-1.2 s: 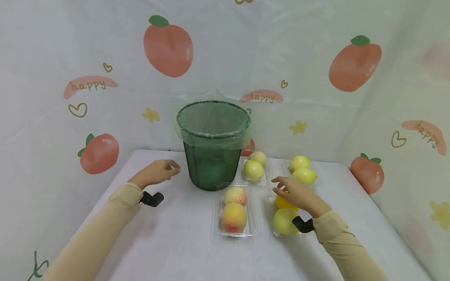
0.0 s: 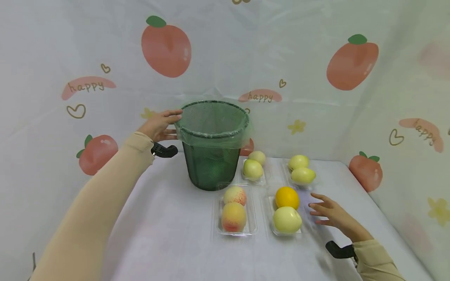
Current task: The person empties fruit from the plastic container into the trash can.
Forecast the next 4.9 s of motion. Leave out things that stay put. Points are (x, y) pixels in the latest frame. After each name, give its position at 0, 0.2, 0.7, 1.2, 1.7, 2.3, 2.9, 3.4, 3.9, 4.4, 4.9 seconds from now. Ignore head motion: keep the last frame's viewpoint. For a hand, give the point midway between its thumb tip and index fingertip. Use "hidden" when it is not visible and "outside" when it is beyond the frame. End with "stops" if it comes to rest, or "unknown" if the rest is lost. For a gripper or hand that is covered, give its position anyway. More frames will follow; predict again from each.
clear plastic container: (285, 213) (285, 213) (286, 213) (286, 212) (288, 212) (286, 210) (291, 207) (293, 183) (288, 141) (274, 112) (262, 101)
orange: (287, 198) (287, 198) (287, 198) (287, 198) (287, 197) (285, 196) (289, 192) (289, 168) (284, 127) (273, 98) (261, 88)
pale yellow-green apple: (287, 220) (287, 220) (287, 220) (287, 219) (285, 219) (281, 218) (285, 214) (286, 189) (279, 146) (264, 117) (251, 108)
right hand: (310, 202) (305, 205) (301, 207) (300, 206) (301, 203) (300, 198) (304, 195) (308, 171) (303, 126) (289, 95) (273, 80)

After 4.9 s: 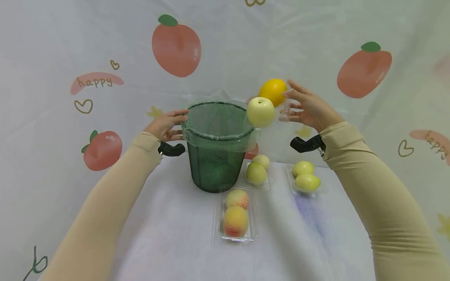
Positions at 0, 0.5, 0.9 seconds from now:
clear plastic container: (272, 105) (261, 98) (256, 98)
orange: (274, 92) (263, 86) (255, 87)
pale yellow-green apple: (260, 112) (252, 108) (246, 111)
right hand: (283, 84) (268, 76) (259, 77)

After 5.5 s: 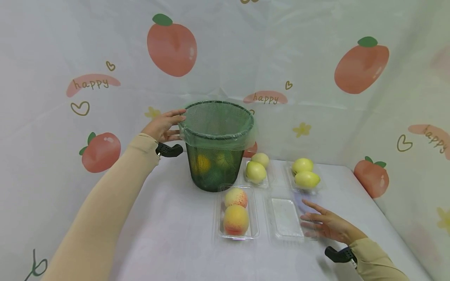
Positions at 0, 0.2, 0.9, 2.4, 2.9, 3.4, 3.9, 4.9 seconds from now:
yellow peach with red tip: (236, 220) (236, 220) (236, 220) (236, 220) (236, 220) (236, 220) (229, 220) (226, 220)
right hand: (303, 207) (303, 208) (318, 203) (257, 201) (252, 210) (249, 212) (248, 207) (245, 203)

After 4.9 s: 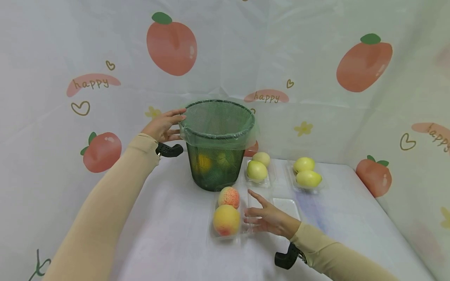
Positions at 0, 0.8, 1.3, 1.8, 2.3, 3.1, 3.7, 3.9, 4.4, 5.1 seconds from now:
clear plastic container: (233, 214) (232, 214) (237, 214) (254, 200) (278, 183) (295, 134) (283, 111) (278, 107) (273, 99) (266, 94)
yellow peach with red tip: (226, 220) (227, 221) (231, 220) (248, 207) (269, 189) (285, 141) (272, 115) (270, 112) (264, 106) (256, 104)
pink speckled peach: (229, 197) (229, 198) (233, 198) (248, 185) (269, 167) (286, 121) (280, 96) (277, 93) (273, 85) (262, 80)
right hand: (246, 202) (246, 203) (252, 203) (270, 191) (292, 173) (312, 124) (301, 93) (296, 89) (286, 78) (273, 74)

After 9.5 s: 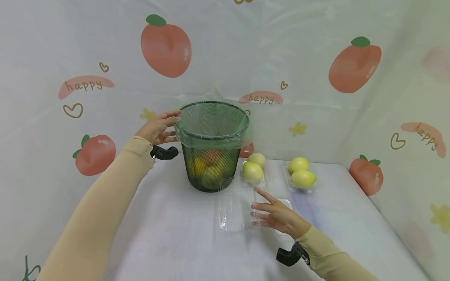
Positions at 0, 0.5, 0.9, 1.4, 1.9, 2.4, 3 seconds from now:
clear plastic container: (240, 209) (235, 214) (235, 215) (233, 215) (232, 216) stops
right hand: (253, 197) (249, 199) (248, 201) (248, 204) (246, 209) stops

